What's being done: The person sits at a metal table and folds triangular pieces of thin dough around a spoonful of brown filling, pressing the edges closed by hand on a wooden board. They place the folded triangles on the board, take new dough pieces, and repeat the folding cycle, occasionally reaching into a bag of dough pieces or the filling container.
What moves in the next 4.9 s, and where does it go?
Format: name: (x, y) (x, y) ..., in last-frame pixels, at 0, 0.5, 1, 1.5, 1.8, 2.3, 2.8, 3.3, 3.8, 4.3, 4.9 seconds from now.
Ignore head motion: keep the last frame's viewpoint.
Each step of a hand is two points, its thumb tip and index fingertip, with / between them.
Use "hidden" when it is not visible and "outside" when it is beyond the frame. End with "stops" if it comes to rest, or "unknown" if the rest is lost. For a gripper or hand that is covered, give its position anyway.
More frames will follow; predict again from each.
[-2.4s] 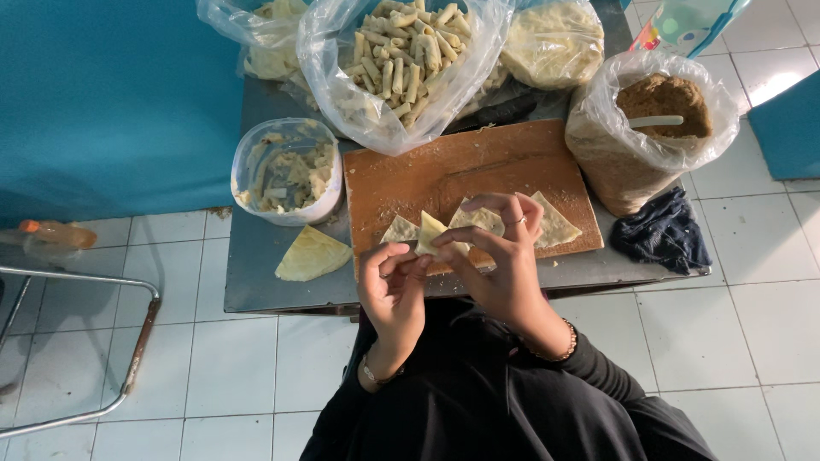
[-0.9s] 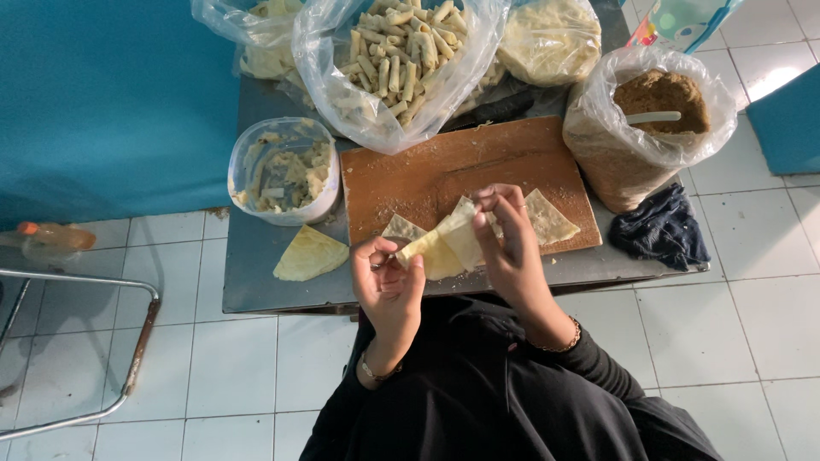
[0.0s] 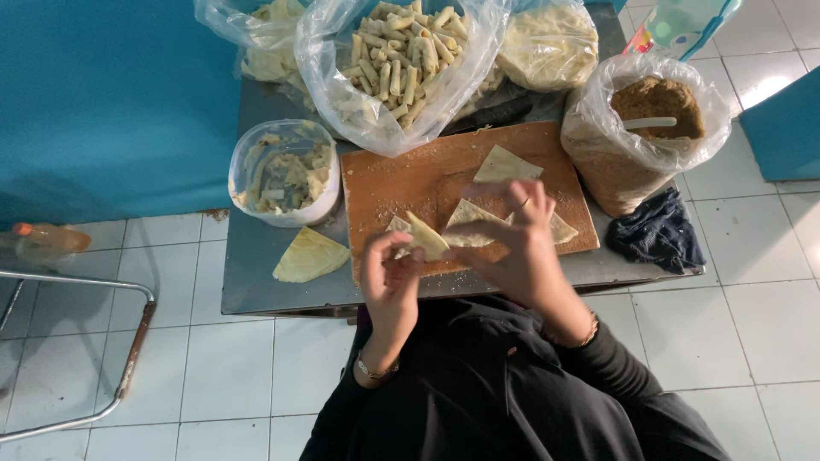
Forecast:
stack of yellow dough sheets: (427, 237) (426, 242) (437, 246) (346, 233) (316, 255) (316, 252) (318, 248) (310, 256) stops
thin triangular dough sheet: hidden hidden (458, 224) (437, 150) (413, 180) (415, 187) stops
left hand: (420, 253)/(407, 236) (434, 271)/(424, 262) (416, 259)/(396, 250) (320, 240)/(311, 237) (299, 274)/(295, 269) (338, 279)/(325, 262) (339, 265)/(326, 257) (315, 251)/(261, 226) (311, 215)/(201, 180) (299, 218)/(211, 198) (405, 275)/(401, 250)
right hand: (455, 253)/(455, 230) (446, 267)/(446, 253) (479, 212)/(478, 204) (444, 162)/(450, 152) (408, 205)/(409, 197) (330, 179)/(289, 163) (337, 201)/(294, 148) (335, 184)/(307, 145) (341, 200)/(298, 137) (356, 170)/(329, 146) (429, 267)/(404, 246)

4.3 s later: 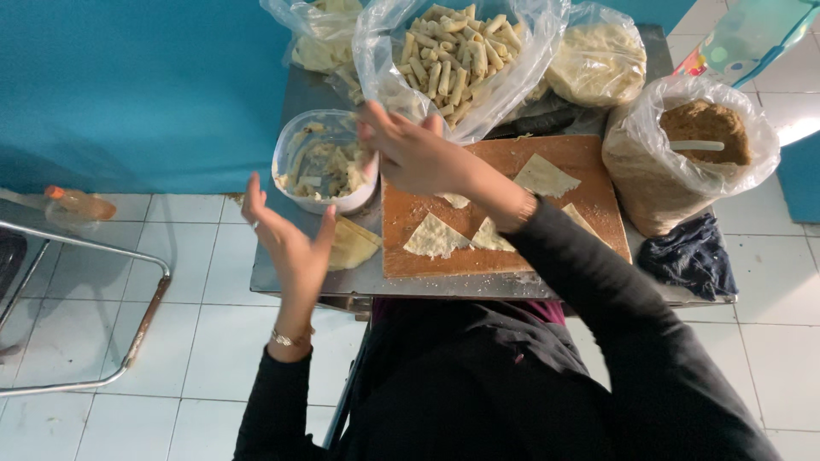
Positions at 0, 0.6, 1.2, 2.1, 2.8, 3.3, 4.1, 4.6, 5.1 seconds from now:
left hand: (334, 207)/(255, 178) (430, 275)/(429, 249) (430, 268)/(431, 246) (442, 273)/(436, 247) (506, 268)/(505, 237) (511, 269)/(503, 238) (573, 280)/(571, 233) (570, 274)/(561, 239) (569, 274)/(568, 233)
right hand: (394, 165)/(371, 139) (454, 269)/(432, 245) (462, 246)/(438, 223) (534, 232)/(502, 199) (530, 233)/(505, 206) (519, 248)/(501, 223) (600, 246)/(599, 220) (586, 252)/(563, 232) (591, 253)/(565, 218)

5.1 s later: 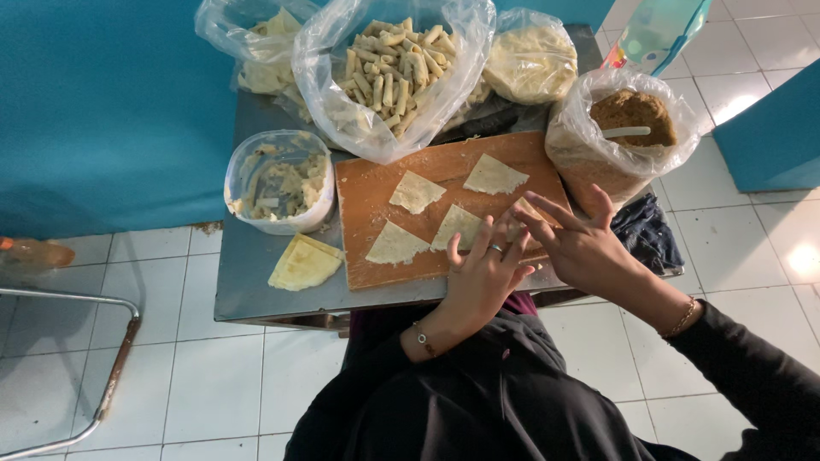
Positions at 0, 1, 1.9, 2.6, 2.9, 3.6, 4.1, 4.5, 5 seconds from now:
clear plastic tub of pale paste: (279, 182) (279, 182) (281, 181) (294, 188) (298, 190) (302, 191) (288, 179) (282, 182) (280, 184)
left hand: (530, 264)/(523, 226) (493, 305)/(493, 285) (186, 125)/(259, 133) (236, 165)/(247, 138) (240, 172)/(248, 143) (247, 175)/(254, 148) (184, 131)/(250, 119) (186, 114)/(259, 139) (398, 225)/(394, 206)
right hand: (547, 242)/(518, 212) (508, 239)/(504, 227) (300, 185)/(296, 156) (378, 201)/(356, 171) (366, 220)/(342, 197) (339, 223)/(325, 199) (417, 186)/(398, 164) (428, 169)/(427, 129) (436, 216)/(402, 195)

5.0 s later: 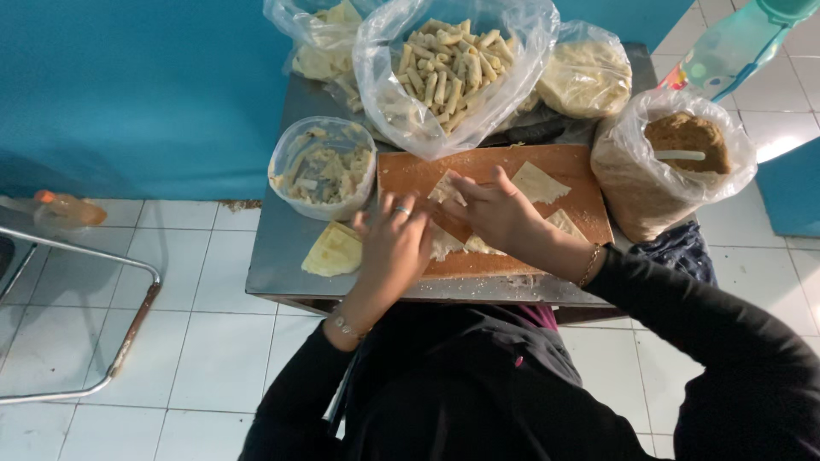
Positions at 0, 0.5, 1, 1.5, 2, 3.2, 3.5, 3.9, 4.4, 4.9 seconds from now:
thin triangular dough sheet: (566, 225) (566, 225) (566, 225) (566, 225) (566, 225) (566, 225) (566, 225) (566, 225) (572, 229) (598, 249)
left hand: (433, 223)/(431, 204) (444, 220)/(441, 195) (446, 218)/(440, 192) (448, 209)/(438, 195) (505, 221)/(514, 195) (519, 219)/(525, 194) (518, 219)/(524, 197) (545, 217)/(535, 199) (564, 242)/(542, 234) (564, 250)/(552, 241)
right hand: (470, 219)/(438, 194) (483, 195)/(464, 169) (472, 209)/(441, 184) (537, 180)/(518, 155) (545, 178)/(548, 145) (558, 189)/(530, 167) (554, 189)/(532, 161) (577, 180)/(563, 157) (604, 169)/(589, 133) (673, 196)/(700, 159)

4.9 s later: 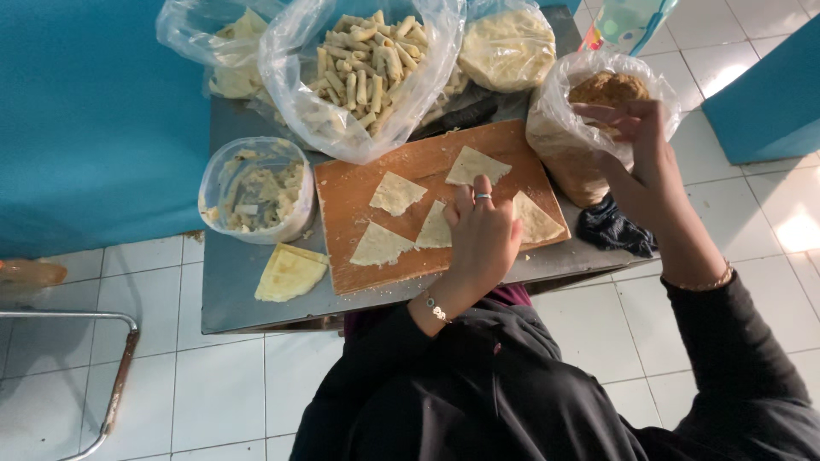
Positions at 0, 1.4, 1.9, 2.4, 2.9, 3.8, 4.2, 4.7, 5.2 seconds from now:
white plastic spoon: (605, 114) (605, 114) (596, 116) (592, 120) (597, 117) (593, 112) (612, 89) (625, 104) (643, 99)
left hand: (516, 225)/(503, 218) (591, 278)/(589, 239) (500, 255)/(495, 231) (462, 256)/(464, 244) (449, 256)/(451, 246) (448, 255)/(450, 248) (445, 255)/(448, 249) (442, 253)/(444, 248) (410, 239)/(414, 225)
right hand: (604, 155)/(620, 115) (654, 135)/(666, 123) (598, 107)/(619, 101) (583, 116)/(602, 108) (601, 127)/(619, 107) (594, 113)/(609, 104) (638, 83)/(646, 78) (651, 85)/(655, 93) (707, 92)/(691, 114)

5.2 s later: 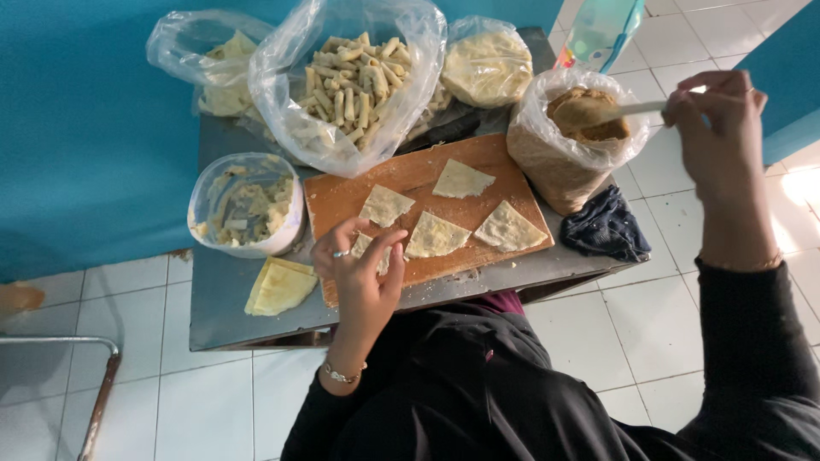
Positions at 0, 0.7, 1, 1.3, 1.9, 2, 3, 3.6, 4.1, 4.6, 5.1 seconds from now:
white plastic spoon: (618, 111) (461, 212) (460, 212) (463, 214) (415, 224) (406, 228) (406, 225) (546, 214) (556, 216) (558, 216) (500, 186)
left hand: (399, 249)/(403, 235) (422, 260)/(429, 231) (425, 262)/(431, 230) (427, 262)/(435, 233) (357, 279)/(375, 249) (354, 281)/(372, 251) (355, 286)/(365, 262) (487, 258)/(511, 234) (501, 250)/(519, 222) (494, 253)/(519, 224) (418, 240)/(425, 214)
right hand: (676, 104)/(663, 124) (490, 198)/(488, 193) (488, 200)/(487, 195) (492, 200)/(489, 194) (446, 209)/(447, 207) (433, 215)/(435, 212) (432, 211)/(441, 211) (582, 209)/(578, 208) (590, 211)/(587, 211) (591, 212)/(589, 209) (534, 177)/(532, 174)

